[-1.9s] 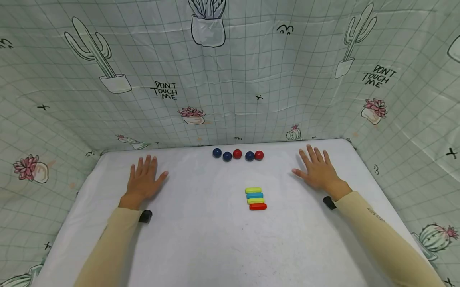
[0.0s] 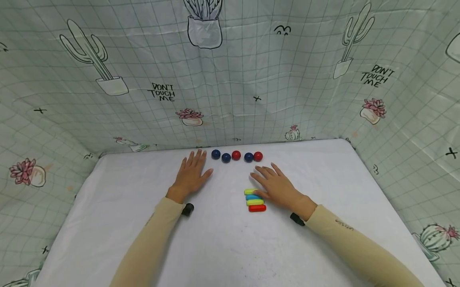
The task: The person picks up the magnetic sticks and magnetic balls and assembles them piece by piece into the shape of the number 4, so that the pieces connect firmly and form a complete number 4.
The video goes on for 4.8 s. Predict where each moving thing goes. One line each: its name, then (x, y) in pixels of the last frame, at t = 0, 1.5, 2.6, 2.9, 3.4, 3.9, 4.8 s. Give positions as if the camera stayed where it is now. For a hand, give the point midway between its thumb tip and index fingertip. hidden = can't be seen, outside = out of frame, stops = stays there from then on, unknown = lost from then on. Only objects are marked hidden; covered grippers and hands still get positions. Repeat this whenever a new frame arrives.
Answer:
dark blue magnetic ball: (216, 155) (220, 155) (218, 160) (216, 160) (212, 168) (214, 180) (220, 187)
yellow-green magnetic stick: (252, 192) (251, 191) (250, 189) (249, 187) (246, 183) (239, 184) (231, 186)
left hand: (210, 160) (222, 158) (222, 159) (220, 159) (216, 168) (218, 180) (223, 187)
right hand: (255, 183) (254, 189) (253, 188) (253, 186) (251, 182) (243, 183) (236, 185)

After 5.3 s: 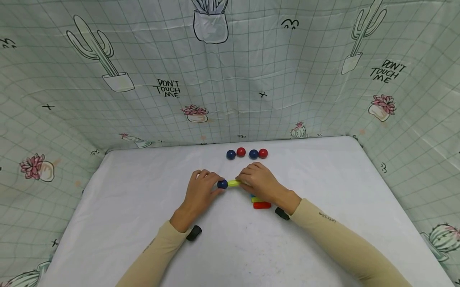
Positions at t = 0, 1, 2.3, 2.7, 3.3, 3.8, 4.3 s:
red magnetic ball: (263, 153) (262, 154) (266, 158) (261, 165) (248, 177) (243, 180) (241, 181)
right hand: (240, 182) (264, 157) (267, 158) (262, 166) (249, 177) (244, 180) (243, 181)

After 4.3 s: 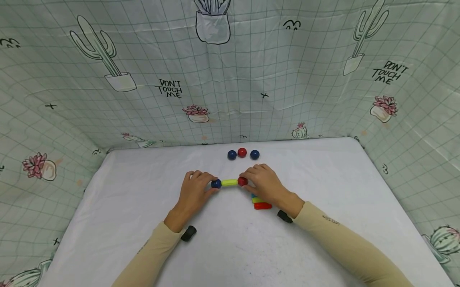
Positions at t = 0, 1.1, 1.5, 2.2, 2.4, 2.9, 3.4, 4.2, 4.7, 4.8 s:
dark blue magnetic ball: (216, 184) (212, 184) (212, 183) (214, 181) (214, 181) (213, 182) (213, 182) (209, 180) stops
yellow-green magnetic stick: (229, 183) (224, 188) (223, 189) (217, 193) (215, 194) (215, 194) (213, 194) (209, 192) stops
red magnetic ball: (242, 181) (237, 191) (234, 195) (221, 205) (216, 207) (214, 207) (212, 207) (207, 204) stops
right hand: (244, 182) (238, 191) (236, 194) (227, 204) (224, 207) (240, 199) (261, 190) (261, 191) (257, 189) (253, 190)

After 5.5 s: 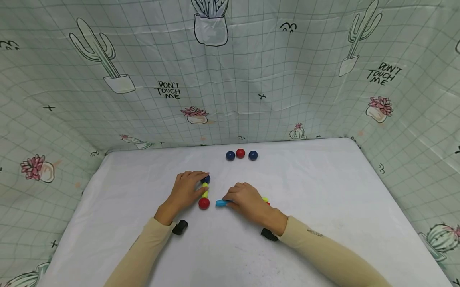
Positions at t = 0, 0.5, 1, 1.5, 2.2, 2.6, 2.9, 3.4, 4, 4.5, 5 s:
left hand: (211, 181) (210, 181) (211, 181) (212, 192) (210, 203) stops
right hand: (227, 201) (222, 202) (220, 202) (221, 202) (220, 201) (221, 200) (229, 189) (248, 165) (256, 155) (254, 157) (253, 163)

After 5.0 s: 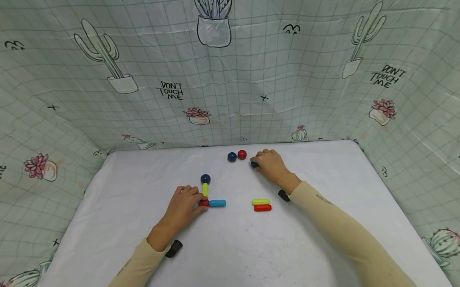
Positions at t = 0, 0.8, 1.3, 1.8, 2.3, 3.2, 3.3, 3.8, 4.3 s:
dark blue magnetic ball: (254, 163) (243, 188) (236, 199) (230, 203) stops
right hand: (255, 164) (244, 189) (236, 200) (231, 202) (231, 202) (243, 196) (247, 195) (257, 197) (260, 197)

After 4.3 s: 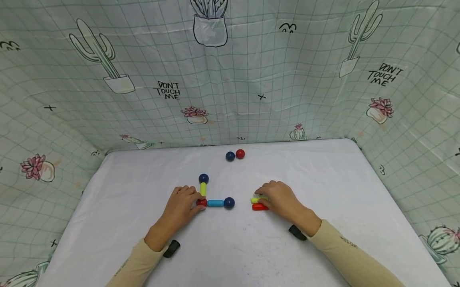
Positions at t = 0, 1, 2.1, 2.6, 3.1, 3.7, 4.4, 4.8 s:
yellow-green magnetic stick: (257, 200) (257, 197) (240, 183) (233, 185) (230, 186) stops
left hand: (207, 203) (207, 203) (207, 203) (207, 203) (206, 203) (207, 203) (207, 203) (216, 201)
right hand: (258, 197) (258, 197) (241, 183) (234, 182) (232, 183) stops

